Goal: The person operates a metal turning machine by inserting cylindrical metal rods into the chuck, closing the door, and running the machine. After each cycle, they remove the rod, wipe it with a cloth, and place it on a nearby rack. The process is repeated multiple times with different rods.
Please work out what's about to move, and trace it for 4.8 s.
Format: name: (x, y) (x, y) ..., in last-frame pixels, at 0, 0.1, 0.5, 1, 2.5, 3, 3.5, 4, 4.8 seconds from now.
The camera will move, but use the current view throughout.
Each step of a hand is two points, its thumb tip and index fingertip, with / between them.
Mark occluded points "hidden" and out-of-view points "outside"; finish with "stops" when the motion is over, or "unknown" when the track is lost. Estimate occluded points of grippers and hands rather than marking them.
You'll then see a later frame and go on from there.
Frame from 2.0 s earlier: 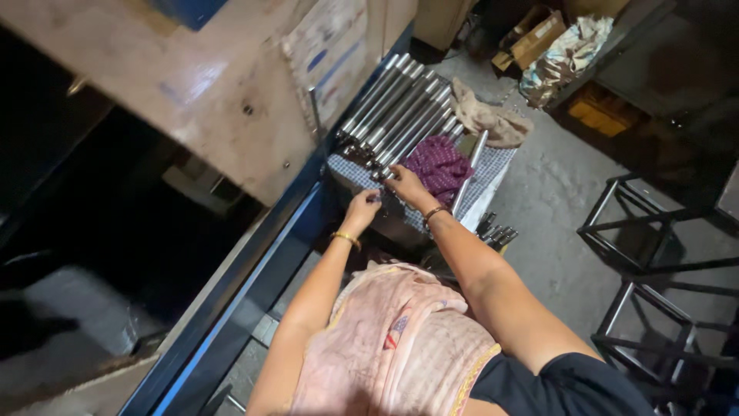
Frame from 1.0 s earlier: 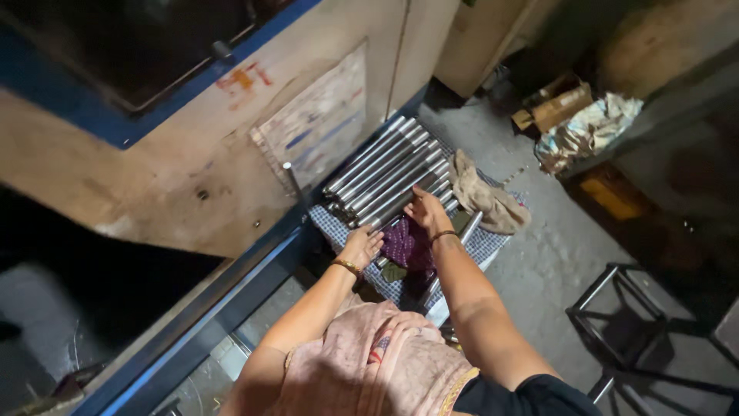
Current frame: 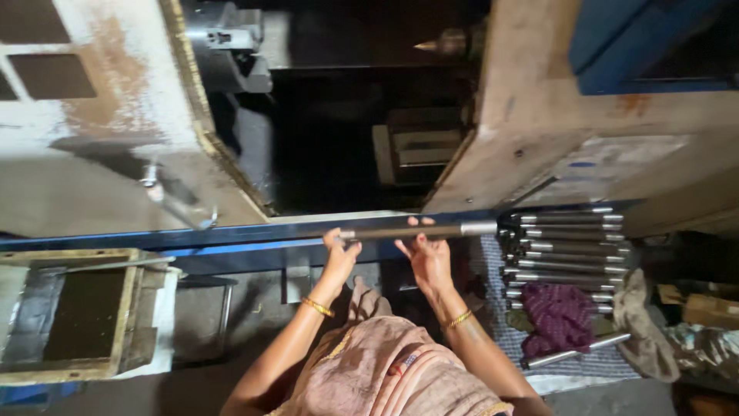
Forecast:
dark steel rod with bright ends: (416, 232) (406, 214) (367, 108) (326, 61) (313, 58) stops
left hand: (360, 244)/(348, 235) (346, 222)/(325, 203) (245, 145)/(246, 127) (209, 112)/(162, 71) (199, 131)/(181, 105) (196, 109)/(176, 77) (193, 112)/(187, 82) (191, 119)/(190, 95) (189, 117)/(189, 100)
right hand: (420, 235)/(424, 221) (408, 217)/(413, 202) (364, 118)/(377, 100) (329, 73)/(338, 58) (320, 70)/(325, 63) (323, 103)/(326, 92) (466, 46)/(483, 27) (478, 69)/(485, 84) (470, 61)/(476, 40)

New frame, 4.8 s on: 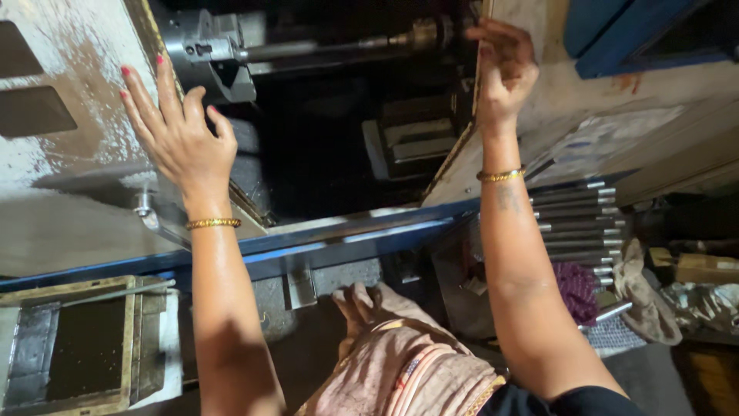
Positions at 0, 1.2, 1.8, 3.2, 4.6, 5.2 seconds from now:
sliding machine door with grid window: (81, 150) (81, 150) (81, 150) (81, 150) (104, 133) (133, 127)
left hand: (201, 124)/(200, 106) (201, 120)/(198, 108) (203, 122)/(198, 109) (202, 114)/(199, 107) (117, 203)/(83, 206) (221, 191)/(190, 191)
right hand: (487, 46)/(492, 24) (482, 64)/(485, 57) (496, 65)/(497, 60) (486, 61)/(487, 52) (560, 102)/(586, 75) (484, 100)/(495, 72)

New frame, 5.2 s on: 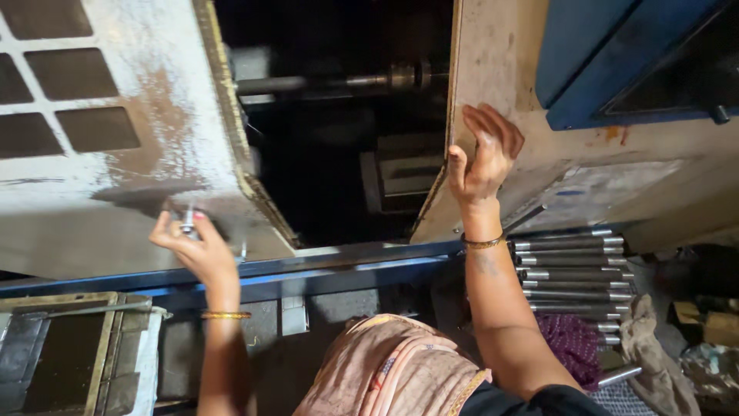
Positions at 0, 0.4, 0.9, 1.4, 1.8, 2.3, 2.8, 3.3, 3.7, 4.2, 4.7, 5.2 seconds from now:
polished steel tube: (600, 381) (600, 381) (600, 381) (600, 381) (600, 381) (600, 381) (600, 381) (595, 390) (582, 397) outside outside (569, 348)
sliding machine door with grid window: (121, 150) (200, 142) (256, 148) (253, 149) (362, 236) stops
purple dotted cloth: (569, 349) (569, 349) (569, 349) (569, 349) (569, 349) (569, 349) (569, 349) (569, 349) (569, 349) (571, 360) (589, 408) outside
left hand: (198, 216)/(166, 215) (307, 218)/(301, 207) (391, 218)/(395, 206) (394, 214)/(398, 199) (382, 268)/(387, 243) (393, 338)/(408, 324) (440, 322)/(443, 293) (512, 329)/(521, 333) (508, 342)/(513, 344) (529, 374)/(539, 358) outside (565, 360)/(564, 353)
right hand: (452, 146)/(468, 118) (454, 147)/(466, 121) (482, 150)/(476, 120) (480, 138)/(475, 116) (480, 155)/(478, 144) (429, 296)/(413, 289) (470, 371)/(473, 312) (536, 378)/(564, 387) (541, 396)/(566, 398) outside outside (547, 407)/(562, 379)

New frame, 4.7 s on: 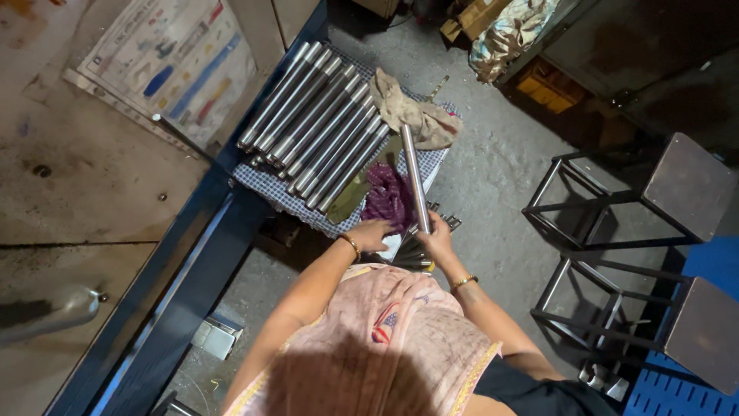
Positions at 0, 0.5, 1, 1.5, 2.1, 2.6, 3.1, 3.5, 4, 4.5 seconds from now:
polished steel tube: (416, 180) (355, 166) (324, 178) (312, 143) (267, 140) (208, 160) (267, 147) (312, 133) (318, 111) (258, 173)
beige rag with pink patterned patch: (413, 114) (413, 114) (406, 109) (388, 121) (339, 160) (374, 174) (331, 256) (317, 232) (255, 183) (277, 155)
left hand: (393, 247)/(402, 223) (359, 178)/(360, 170) (320, 174)/(319, 168) (323, 145)/(318, 134) (302, 150)/(298, 134) (229, 169)/(232, 143) (283, 160)/(278, 143) (326, 221)/(331, 218) (209, 223)/(250, 184) (270, 158)/(266, 151)
right hand: (414, 230)/(417, 206) (378, 219)/(372, 189) (408, 139)/(425, 104) (395, 145)/(388, 109) (336, 185)/(334, 131) (374, 190)/(365, 137) (333, 229)/(327, 213) (347, 223)/(349, 211) (351, 197)/(353, 182) (325, 212)/(333, 201)

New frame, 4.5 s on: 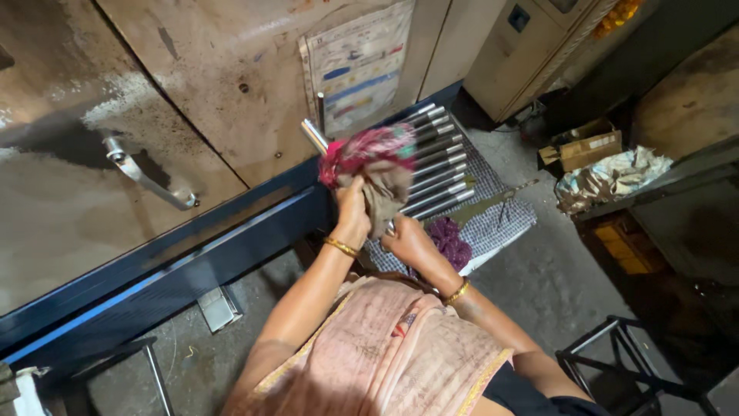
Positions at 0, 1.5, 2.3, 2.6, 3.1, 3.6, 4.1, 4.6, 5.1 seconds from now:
polished steel tube: (350, 179) (365, 190) (365, 171) (369, 141) (333, 192) (330, 206) (314, 209) (314, 215) (316, 220)
beige rag with pink patterned patch: (372, 173) (367, 186) (386, 205) (395, 193) (390, 201) (397, 254) (475, 189) (450, 172) (450, 172)
cleaning stick wrapped in green cloth: (473, 210) (473, 210) (473, 210) (473, 210) (473, 210) (473, 210) (473, 210) (477, 198) (479, 195)
left hand: (364, 174)/(363, 168) (376, 185)/(399, 173) (395, 210)/(393, 189) (410, 226)/(409, 203) (334, 193)/(345, 183) (288, 184)/(316, 165) (283, 186)/(306, 182) (285, 193)/(306, 195) (287, 195)/(306, 200)
right hand: (384, 236)/(395, 231) (484, 189)/(430, 166) (428, 229)/(401, 187) (409, 229)/(412, 173) (397, 232)/(407, 206) (417, 256)/(406, 248) (485, 176)/(484, 174) (475, 201)/(486, 206) (459, 203)/(486, 204)

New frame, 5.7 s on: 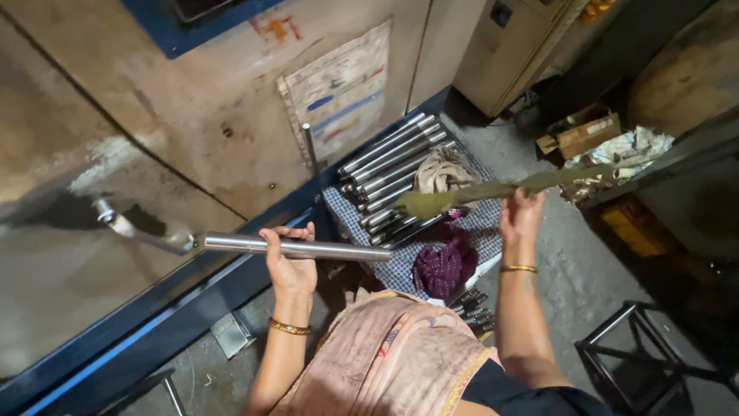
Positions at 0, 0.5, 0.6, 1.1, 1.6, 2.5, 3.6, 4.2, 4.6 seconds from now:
polished steel tube: (296, 248) (219, 307) (192, 324) outside outside outside outside (295, 309) (324, 314)
cleaning stick wrapped in green cloth: (502, 188) (360, 355) (286, 389) hidden hidden hidden outside outside (256, 388)
left hand: (262, 233)/(283, 235) (152, 313)/(190, 305) (116, 337)/(155, 327) outside outside outside outside (305, 333)/(298, 331) (343, 296)/(343, 295)
right hand: (518, 183)/(533, 173) (418, 220)/(421, 217) (395, 238)/(397, 231) (372, 283)/(373, 274) (338, 316)/(326, 316) (349, 371)/(328, 347) (233, 385)/(229, 373) (299, 261)/(291, 276) (385, 221)/(376, 232)

